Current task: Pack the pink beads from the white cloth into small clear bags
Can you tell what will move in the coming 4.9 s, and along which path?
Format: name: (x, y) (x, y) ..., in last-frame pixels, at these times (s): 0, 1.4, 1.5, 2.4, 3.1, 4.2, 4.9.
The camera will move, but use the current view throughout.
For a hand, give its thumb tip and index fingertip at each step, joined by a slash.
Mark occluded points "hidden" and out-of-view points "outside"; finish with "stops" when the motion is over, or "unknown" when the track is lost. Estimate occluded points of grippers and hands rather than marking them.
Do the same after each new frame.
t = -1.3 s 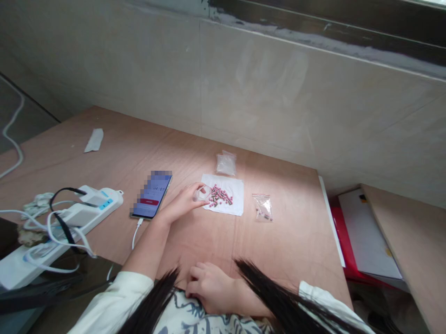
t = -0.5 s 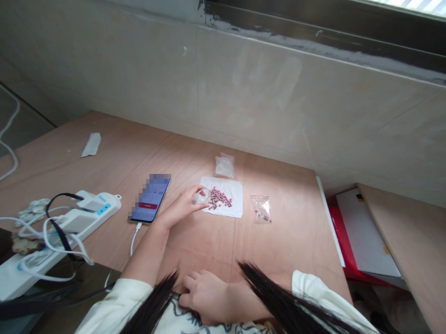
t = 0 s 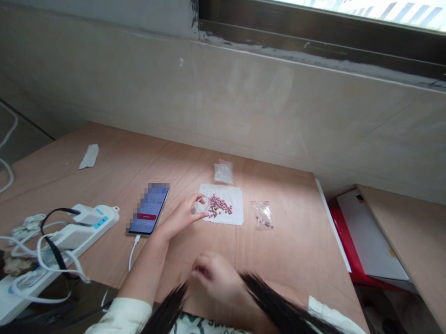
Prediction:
small clear zip bag: (201, 206) (215, 208) (214, 208) (224, 220) (265, 213) stops
small clear zip bag: hidden hidden hidden hidden hidden (222, 203) (192, 199)
small clear zip bag: hidden hidden hidden hidden hidden (227, 201) (239, 175)
left hand: (208, 212)/(206, 197) (208, 199)/(208, 202) (208, 199)/(209, 203) (212, 200)/(213, 201) (195, 214)/(197, 215) (217, 198)/(217, 199) (194, 200)/(195, 203)
right hand: (196, 271)/(194, 275) (224, 199)/(223, 203) (222, 200)/(222, 204) (228, 209)/(227, 216) (234, 185)/(233, 174) (236, 193)/(233, 194) (246, 171)/(244, 169)

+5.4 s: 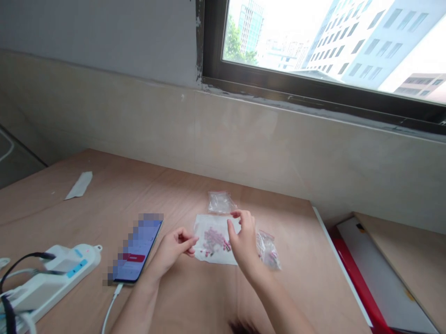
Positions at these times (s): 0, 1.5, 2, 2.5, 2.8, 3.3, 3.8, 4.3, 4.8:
left hand: (200, 237)/(190, 243) (201, 244)/(206, 234) (210, 251)/(213, 228) (205, 255)/(205, 237) (208, 254)/(209, 236) (206, 256)/(207, 238) (208, 249)/(208, 233) stops
right hand: (231, 221)/(230, 215) (213, 256)/(217, 264) (223, 236)/(221, 242) (230, 250)/(227, 249) (230, 246)/(227, 247) (235, 252)/(233, 250) (231, 240)/(229, 242) (233, 239)/(230, 241) (227, 236)/(226, 235)

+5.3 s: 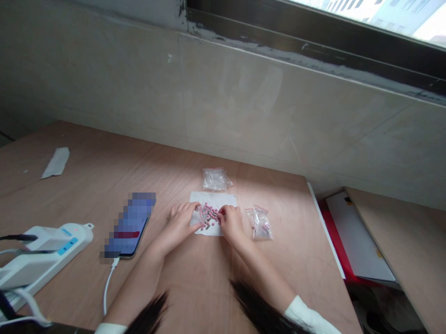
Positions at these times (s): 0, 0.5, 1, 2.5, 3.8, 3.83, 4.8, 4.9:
small clear zip bag: (200, 217) (199, 216) (199, 217) (199, 219) (200, 219) (199, 220) (207, 231) (207, 231)
left hand: (201, 222)/(200, 208) (200, 222)/(200, 207) (199, 223)/(199, 209) (201, 227)/(200, 212) (205, 226)/(200, 207) (204, 225)/(200, 208) (205, 225)/(207, 228) (205, 225)/(207, 227)
right hand: (220, 214)/(218, 215) (215, 215)/(215, 216) (216, 216)/(217, 215) (224, 224)/(222, 224) (209, 224)/(207, 223) (210, 223)/(208, 223) (214, 224)/(216, 227) (212, 225)/(214, 227)

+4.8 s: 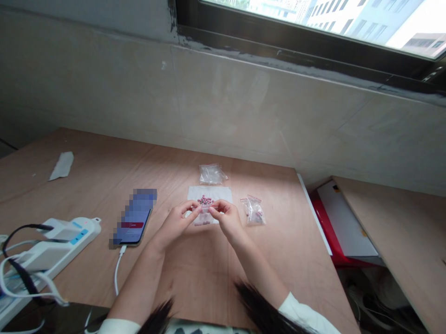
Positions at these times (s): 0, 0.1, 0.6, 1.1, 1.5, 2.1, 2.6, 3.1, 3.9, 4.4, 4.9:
small clear zip bag: (204, 215) (204, 215) (205, 213) (251, 209) (253, 210) (256, 204) stops
small clear zip bag: (214, 174) (214, 174) (214, 174) (214, 174) (214, 174) (214, 174) (211, 174) (211, 173) (207, 201) (198, 199) (199, 199)
left hand: (202, 208)/(203, 212) (202, 208)/(203, 211) (200, 206)/(201, 207) (186, 218)/(188, 217) (186, 219)/(188, 219) (185, 219)/(187, 219) (184, 218)/(187, 220) (185, 218)/(187, 220) (203, 202)/(199, 207) (203, 210)/(195, 217) (202, 211)/(202, 216)
right hand: (209, 208)/(211, 211) (207, 209)/(210, 211) (208, 208)/(209, 211) (258, 203)/(257, 203) (257, 211)/(263, 202) (250, 206)/(255, 199) (218, 181)/(212, 181) (222, 178)/(217, 180) (215, 200)/(211, 204) (197, 209)/(203, 215) (198, 208)/(202, 214)

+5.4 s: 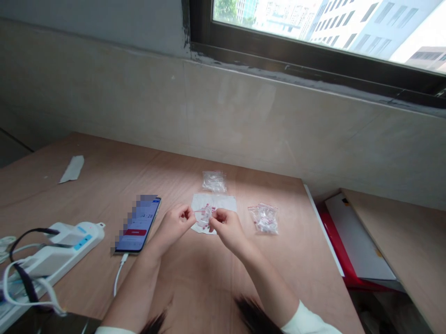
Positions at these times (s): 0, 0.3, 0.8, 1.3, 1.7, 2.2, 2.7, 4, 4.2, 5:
left hand: (195, 215)/(193, 221) (195, 212)/(206, 203) (206, 220)/(208, 202) (205, 222)/(204, 210) (204, 225)/(202, 211) (205, 225)/(203, 212) (206, 226)/(204, 214) (187, 210)/(188, 206) (190, 214)/(190, 212) (189, 216)/(190, 214)
right hand: (210, 221)/(212, 227) (213, 218)/(213, 223) (214, 206)/(214, 214) (220, 222)/(219, 220) (219, 220)/(216, 219) (220, 217)/(221, 215) (213, 215)/(212, 216) (212, 211)/(211, 213) (214, 209)/(213, 208) (221, 213)/(219, 215)

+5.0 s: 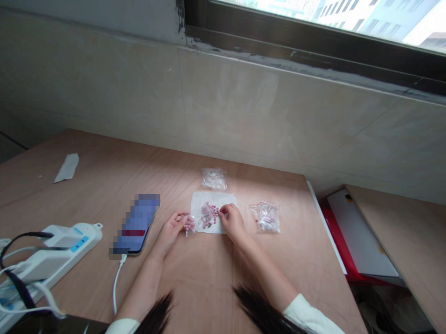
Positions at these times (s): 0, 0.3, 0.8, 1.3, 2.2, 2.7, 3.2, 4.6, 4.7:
right hand: (222, 212)/(220, 214) (220, 216)/(218, 212) (218, 219)/(216, 219) (208, 214)/(206, 212) (217, 213)/(216, 214) (204, 212)/(202, 212) (222, 220)/(219, 217) (208, 212)/(206, 211) (206, 214)/(204, 212)

